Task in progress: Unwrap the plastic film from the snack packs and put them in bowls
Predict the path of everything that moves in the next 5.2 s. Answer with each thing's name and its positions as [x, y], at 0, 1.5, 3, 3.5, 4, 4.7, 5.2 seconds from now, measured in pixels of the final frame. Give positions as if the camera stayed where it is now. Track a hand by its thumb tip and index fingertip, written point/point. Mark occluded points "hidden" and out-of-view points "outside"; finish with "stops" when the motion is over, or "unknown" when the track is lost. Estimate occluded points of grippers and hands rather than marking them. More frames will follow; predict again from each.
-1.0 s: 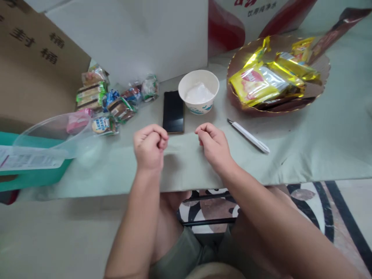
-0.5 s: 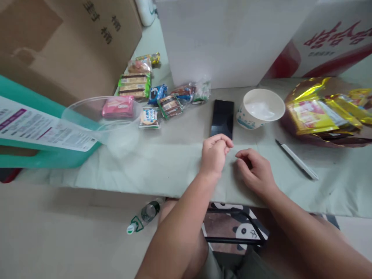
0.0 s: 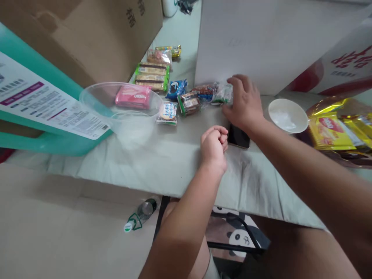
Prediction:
green-edged snack packs: [223, 95] [266, 159] [263, 146] [259, 131] [269, 162] [268, 163] [271, 162]
clear plastic film: [223, 95] [264, 161] [258, 146] [251, 130] [260, 161] [246, 154] [255, 159]
white utility knife: [313, 172] [313, 172] [298, 164] [305, 166] [309, 156] [328, 170] [328, 170]
left hand: [225, 138]/[226, 134] [293, 163]/[284, 141] [274, 160]/[274, 137] [285, 148]/[258, 123] [286, 179]/[281, 152] [267, 148]/[259, 148] [260, 144]/[253, 146]
right hand: [229, 106]/[228, 83] [262, 171]/[272, 161] [286, 168]/[276, 176] [294, 166]/[285, 163] [293, 165]/[288, 157] [283, 172]/[276, 155] [305, 167]/[306, 169]

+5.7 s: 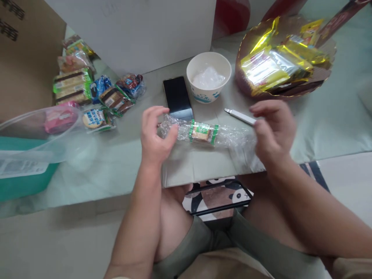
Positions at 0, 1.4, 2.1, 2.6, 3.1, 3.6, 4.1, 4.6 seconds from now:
green-edged snack packs: [203, 133] [205, 131] [228, 117] [323, 56] [294, 65] stops
clear plastic film: [215, 138] [199, 158] [188, 145] [194, 134] [191, 146] [195, 143] [204, 135] [204, 134]
left hand: [173, 124]/[165, 116] [185, 145]/[180, 151] [141, 136]/[142, 154] [154, 133]/[152, 148] [138, 150]/[151, 157] [128, 149]/[134, 159] [142, 139]/[140, 150] [139, 148]/[148, 157]

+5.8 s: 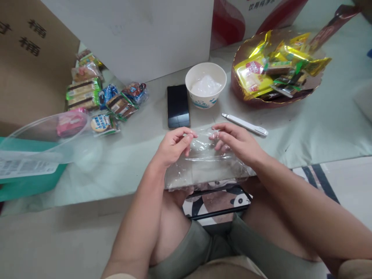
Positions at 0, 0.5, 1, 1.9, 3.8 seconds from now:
clear plastic film: [203, 155] [208, 159] [211, 148] [212, 136] [211, 135]
left hand: [198, 135]/[196, 139] [200, 141]/[198, 141] [185, 140]/[176, 141] [176, 124]/[172, 130] [172, 130]/[160, 118]
right hand: [212, 135]/[209, 131] [214, 133]/[215, 139] [242, 108]/[243, 116] [245, 112]/[248, 117] [251, 118]/[252, 125]

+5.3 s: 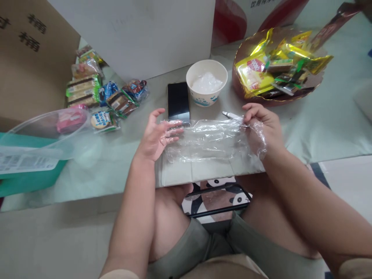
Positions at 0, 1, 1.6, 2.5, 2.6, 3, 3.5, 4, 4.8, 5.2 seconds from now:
clear plastic film: [210, 139] [207, 156] [203, 133] [199, 137] [199, 138] [193, 140] [191, 141] [170, 118] [191, 132] [198, 144]
left hand: [172, 120]/[166, 113] [166, 115]/[172, 114] [185, 119]/[183, 123] [184, 125]/[191, 126] [185, 129]/[192, 129] [184, 129]/[180, 130] [184, 127]/[183, 134] [171, 121]/[184, 129] [185, 135]/[184, 125] [184, 135]/[180, 135]
right hand: [242, 122]/[246, 123] [207, 143]/[212, 143] [213, 117]/[222, 121] [208, 138]/[211, 142] [207, 138]/[210, 142] [210, 127]/[215, 136] [199, 135]/[202, 140] [173, 153]/[171, 151] [200, 125]/[200, 125] [213, 127]/[216, 128]

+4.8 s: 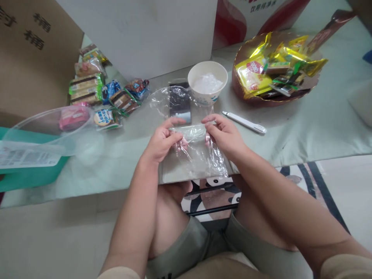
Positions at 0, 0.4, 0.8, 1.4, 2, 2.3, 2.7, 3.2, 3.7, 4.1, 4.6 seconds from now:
clear plastic film: [192, 130] [198, 141] [206, 140] [192, 132] [191, 124] [194, 129] [194, 132] [188, 131] [192, 142] [192, 142] [194, 130]
left hand: [185, 133]/[185, 123] [185, 132]/[181, 132] [179, 133]/[184, 133] [175, 128]/[163, 119] [175, 119]/[176, 121] [181, 129]/[183, 135] [177, 126]/[174, 128] [179, 131]/[174, 126] [187, 135]/[183, 118] [191, 135]/[188, 129] [193, 132]/[187, 126]
right hand: [200, 123]/[201, 124] [213, 125]/[216, 127] [216, 121]/[220, 120] [209, 125]/[215, 107] [194, 127]/[195, 126] [197, 131]/[199, 127] [203, 122]/[205, 121] [198, 133]/[201, 128] [191, 148]/[192, 147] [192, 136]/[195, 131] [189, 136]/[195, 128]

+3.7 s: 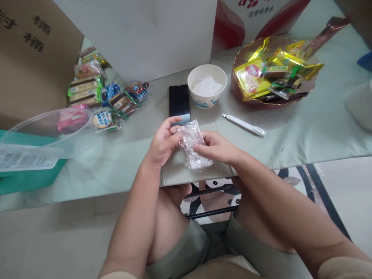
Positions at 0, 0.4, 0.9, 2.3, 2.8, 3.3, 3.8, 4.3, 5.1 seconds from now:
clear plastic film: [192, 144] [192, 144] [193, 133] hidden [208, 88] stops
white utility knife: [244, 125] [244, 125] [244, 125] [244, 125] [244, 125] [244, 125] [244, 125] [244, 124] [228, 131]
film-wrapped blue and red snack bundle: [137, 91] [137, 91] [137, 91] [137, 91] [137, 91] [141, 87] [192, 125] [206, 120] [214, 128]
left hand: [187, 138]/[183, 121] [191, 138]/[188, 132] [193, 134]/[187, 128] [130, 113]/[125, 114] [121, 116]/[113, 118] [122, 112]/[119, 115] [185, 125]/[181, 113] [210, 125]/[198, 113] [219, 131]/[204, 117]
right hand: [191, 151]/[192, 149] [193, 138]/[195, 133] [189, 138]/[195, 130] [184, 84]/[187, 79] [145, 92]/[140, 73] [141, 100]/[137, 80] [198, 130]/[190, 127] [249, 130]/[249, 125] [237, 141]/[227, 131]

